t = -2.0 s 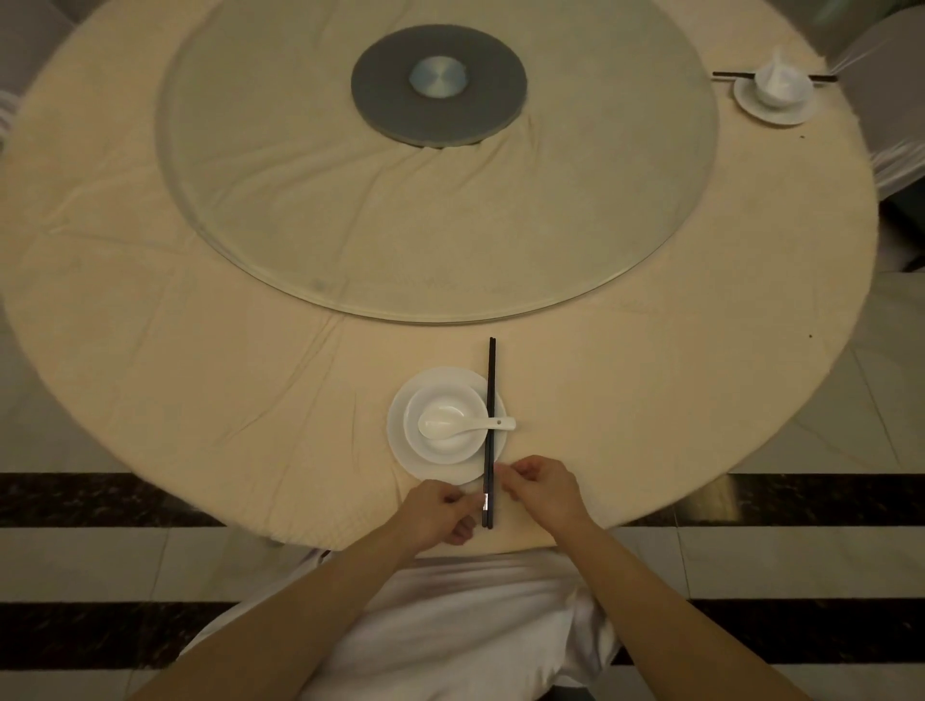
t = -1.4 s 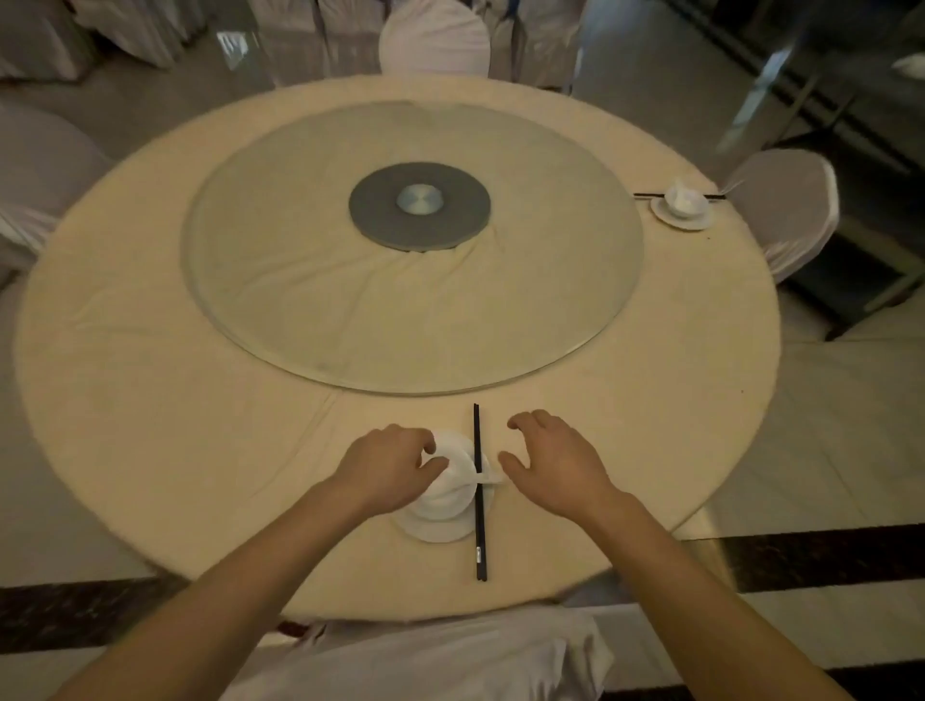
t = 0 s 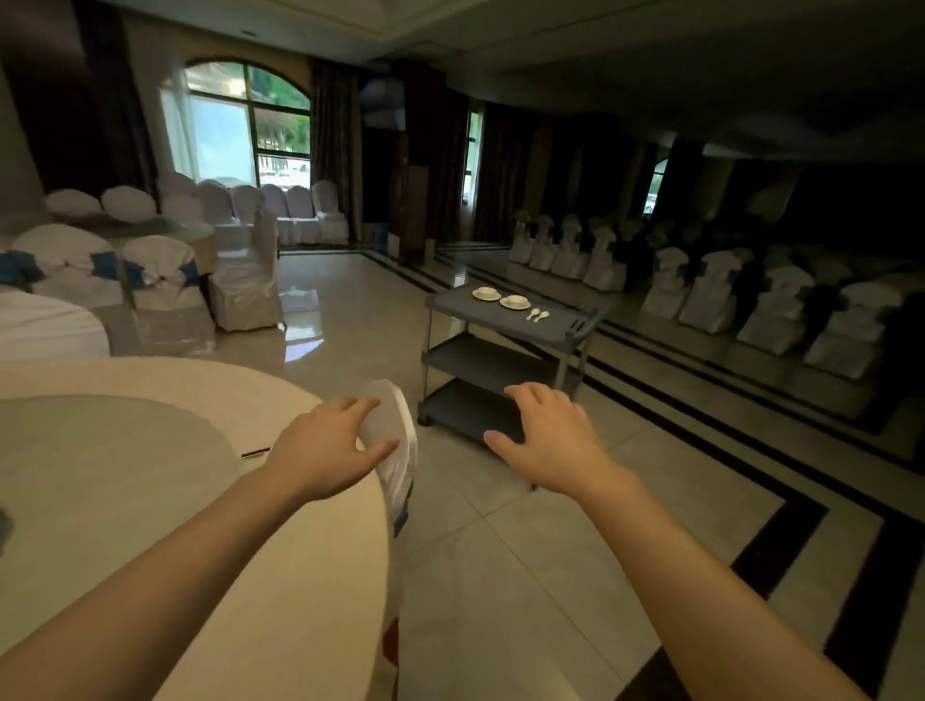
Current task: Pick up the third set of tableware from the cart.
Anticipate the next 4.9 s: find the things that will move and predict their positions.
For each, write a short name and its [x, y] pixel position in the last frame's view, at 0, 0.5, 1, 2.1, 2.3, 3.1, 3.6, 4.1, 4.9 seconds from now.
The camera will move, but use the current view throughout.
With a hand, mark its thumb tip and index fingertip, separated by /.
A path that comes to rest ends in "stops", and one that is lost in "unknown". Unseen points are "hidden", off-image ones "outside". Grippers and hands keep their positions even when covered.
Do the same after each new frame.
white plate with bowl: [515, 302] [515, 302] [515, 302] [515, 302] [515, 302] [515, 303] [515, 305] [527, 298] [544, 303]
left hand: [398, 432]/[378, 391] [471, 312]/[453, 288] [502, 266]/[488, 254] [502, 269]/[497, 267] [503, 276]/[498, 275] [507, 294]/[500, 299] [509, 296]/[506, 302] [524, 288]/[521, 295] [542, 291]/[541, 297]
right hand: [486, 427]/[507, 378] [506, 302]/[523, 271] [527, 262]/[539, 248] [521, 271]/[529, 271] [523, 279]/[530, 282] [528, 297]/[529, 303] [526, 299]/[530, 304] [538, 291]/[543, 297] [569, 321]/[576, 325]

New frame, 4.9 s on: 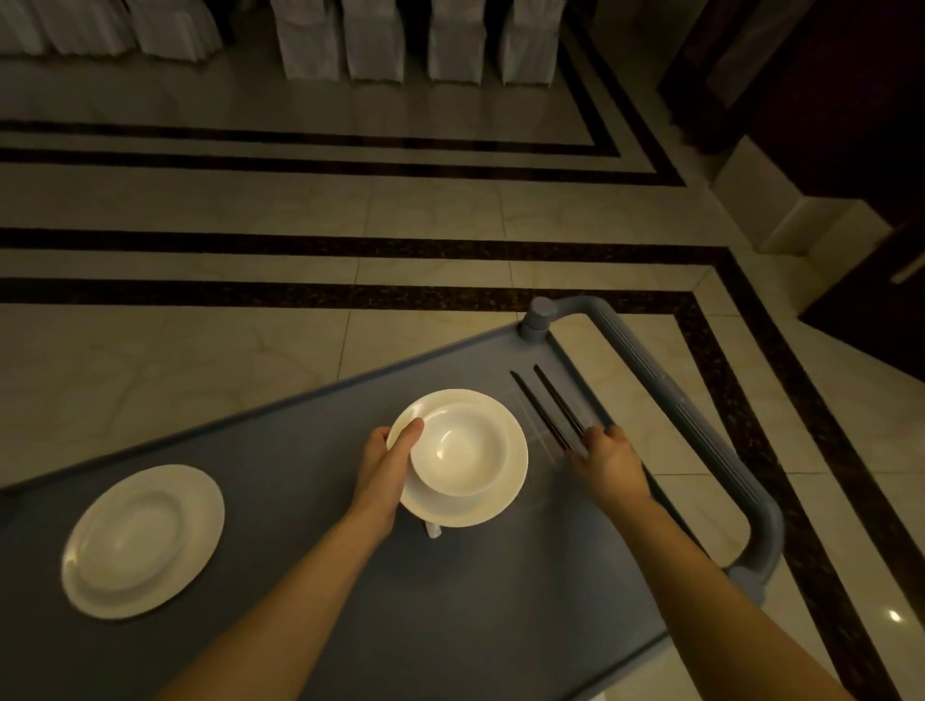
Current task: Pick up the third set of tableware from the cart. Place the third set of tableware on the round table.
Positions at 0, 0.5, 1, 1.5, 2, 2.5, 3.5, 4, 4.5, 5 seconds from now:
white plate with bowl: [458, 457] [458, 457] [433, 453] [350, 484] [330, 499] [306, 476] outside hidden hidden hidden
pair of black chopsticks: [564, 445] [564, 444] [555, 444] [478, 445] [452, 443] [406, 396] outside hidden hidden hidden
white ceramic spoon: [456, 485] [456, 485] [456, 485] [456, 485] [450, 463] [397, 420] outside hidden hidden hidden
left hand: [419, 424]/[410, 428] [420, 423]/[409, 428] [391, 424]/[386, 432] [300, 464]/[295, 471] [274, 484]/[274, 494] [240, 464]/[245, 469] outside unknown
right hand: [573, 453]/[588, 442] [579, 464]/[592, 457] [553, 462]/[559, 471] [480, 468]/[477, 476] [444, 489]/[464, 480] [391, 435]/[396, 453] outside unknown

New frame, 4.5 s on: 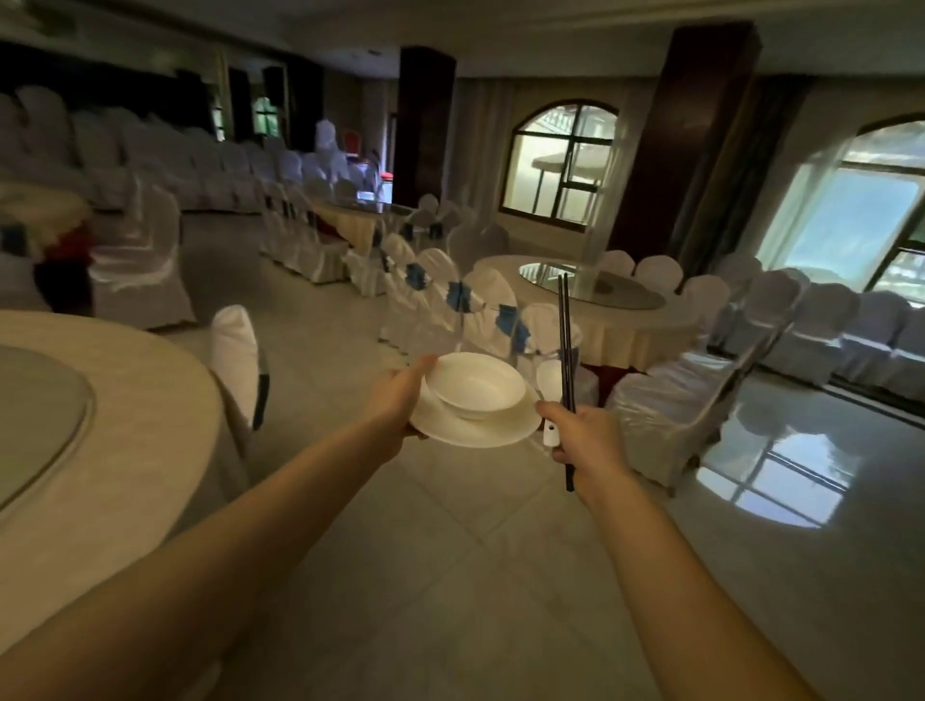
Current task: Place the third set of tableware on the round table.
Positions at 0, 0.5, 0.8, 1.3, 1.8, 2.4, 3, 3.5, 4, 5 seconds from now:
white plate with bowl: [476, 397] [366, 307] [321, 262] [220, 246] [125, 251] [125, 315] [141, 378] [145, 388] [146, 382] [147, 378]
pair of black chopsticks: [567, 382] [421, 281] [367, 235] [261, 218] [151, 219] [108, 287] [118, 351] [125, 367] [124, 359] [128, 351]
white ceramic spoon: [549, 397] [412, 289] [363, 241] [261, 223] [162, 219] [138, 269] [132, 326] [136, 346] [135, 343] [154, 358]
left hand: [432, 355]/[417, 372] [332, 283]/[324, 293] [297, 238]/[290, 246] [196, 225]/[191, 236] [110, 231]/[105, 247] [117, 302]/[118, 321] [130, 374]/[129, 394] [135, 385]/[132, 404] [143, 386]/[148, 390] [156, 380]/[156, 384]
right hand: [536, 405]/[539, 415] [407, 298]/[408, 305] [358, 251]/[361, 257] [255, 233]/[260, 238] [152, 236]/[165, 239] [126, 300]/[135, 300] [139, 356]/[150, 354] [143, 370]/[153, 368] [138, 361]/[148, 361] [145, 356]/[152, 358]

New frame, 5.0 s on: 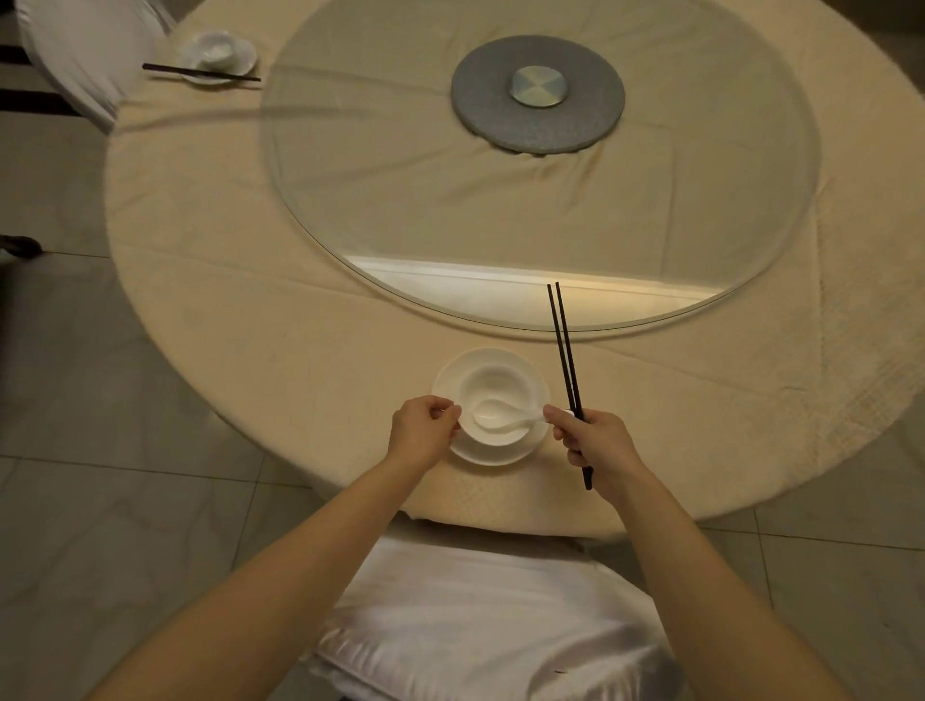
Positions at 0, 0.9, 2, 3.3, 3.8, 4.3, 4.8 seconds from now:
pair of black chopsticks: [572, 387] [590, 403] [603, 448] [530, 430] [528, 430] [530, 439] [530, 439]
left hand: [452, 407]/[455, 408] [439, 394]/[430, 405] [570, 513]/[578, 517] [521, 498]/[525, 503] [520, 495]/[524, 503] [516, 483]/[510, 506] [469, 396]/[459, 397]
right hand: [543, 411]/[550, 429] [575, 398]/[560, 426] [581, 476]/[571, 486] [526, 468]/[522, 475] [523, 467]/[521, 473] [537, 464]/[531, 482] [573, 409]/[588, 394]

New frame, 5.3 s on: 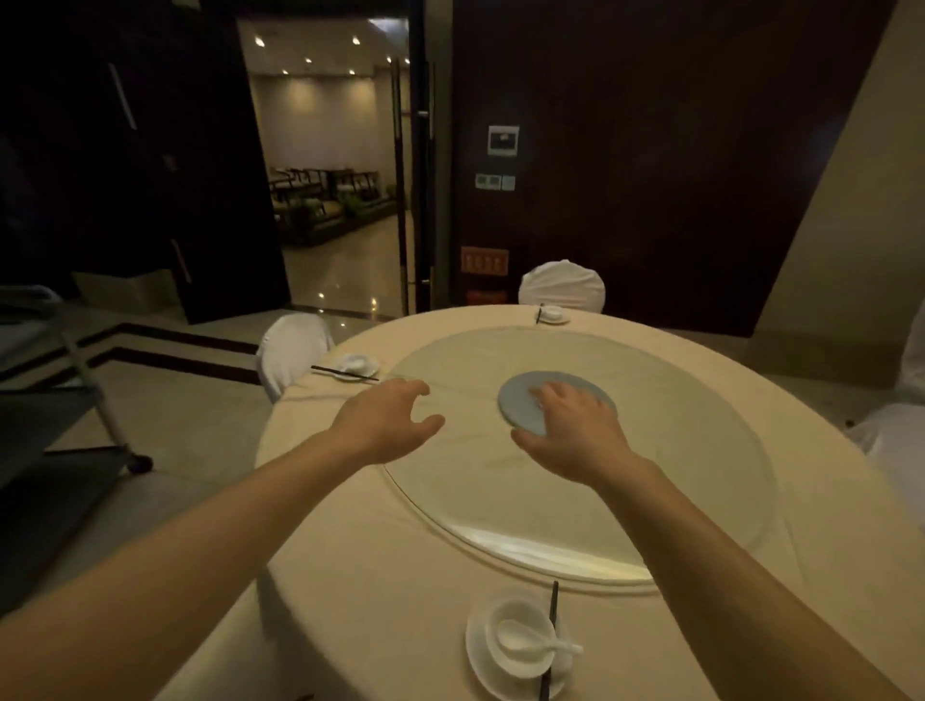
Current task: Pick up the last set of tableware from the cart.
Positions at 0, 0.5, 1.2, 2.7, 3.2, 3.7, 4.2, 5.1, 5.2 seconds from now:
left hand: [444, 415]/[428, 385] [101, 356]/[88, 310] outside outside outside outside outside outside outside
right hand: [513, 427]/[532, 387] [151, 363]/[188, 296] outside outside outside outside outside outside outside

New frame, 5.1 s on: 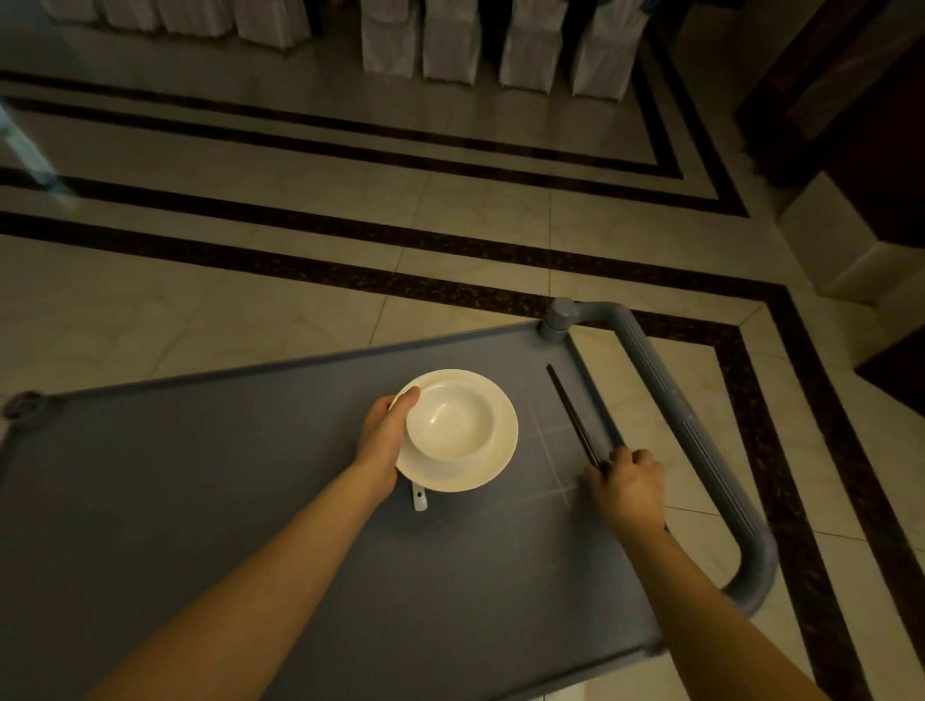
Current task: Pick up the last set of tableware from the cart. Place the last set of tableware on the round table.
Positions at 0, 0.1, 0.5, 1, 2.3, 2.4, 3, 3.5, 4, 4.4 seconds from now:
white plate with bowl: [454, 429] [460, 430] [452, 427] [403, 421] [323, 453] [321, 450] [164, 432] outside hidden hidden
pair of black chopsticks: [590, 449] [589, 448] [580, 443] [521, 418] [430, 423] [424, 412] [266, 335] outside hidden hidden
white ceramic spoon: [418, 491] [418, 491] [418, 491] [418, 491] [416, 455] [412, 447] [239, 377] outside hidden hidden
left hand: [415, 391]/[412, 398] [422, 391]/[417, 398] [412, 389]/[408, 396] [354, 389]/[350, 394] [266, 429]/[264, 436] [265, 427]/[266, 435] [38, 430]/[65, 437] outside unknown
right hand: [591, 467]/[617, 465] [591, 468]/[615, 468] [585, 463]/[602, 471] [521, 446]/[520, 449] [409, 457]/[424, 463] [407, 446]/[419, 459] [237, 376]/[249, 395] outside unknown

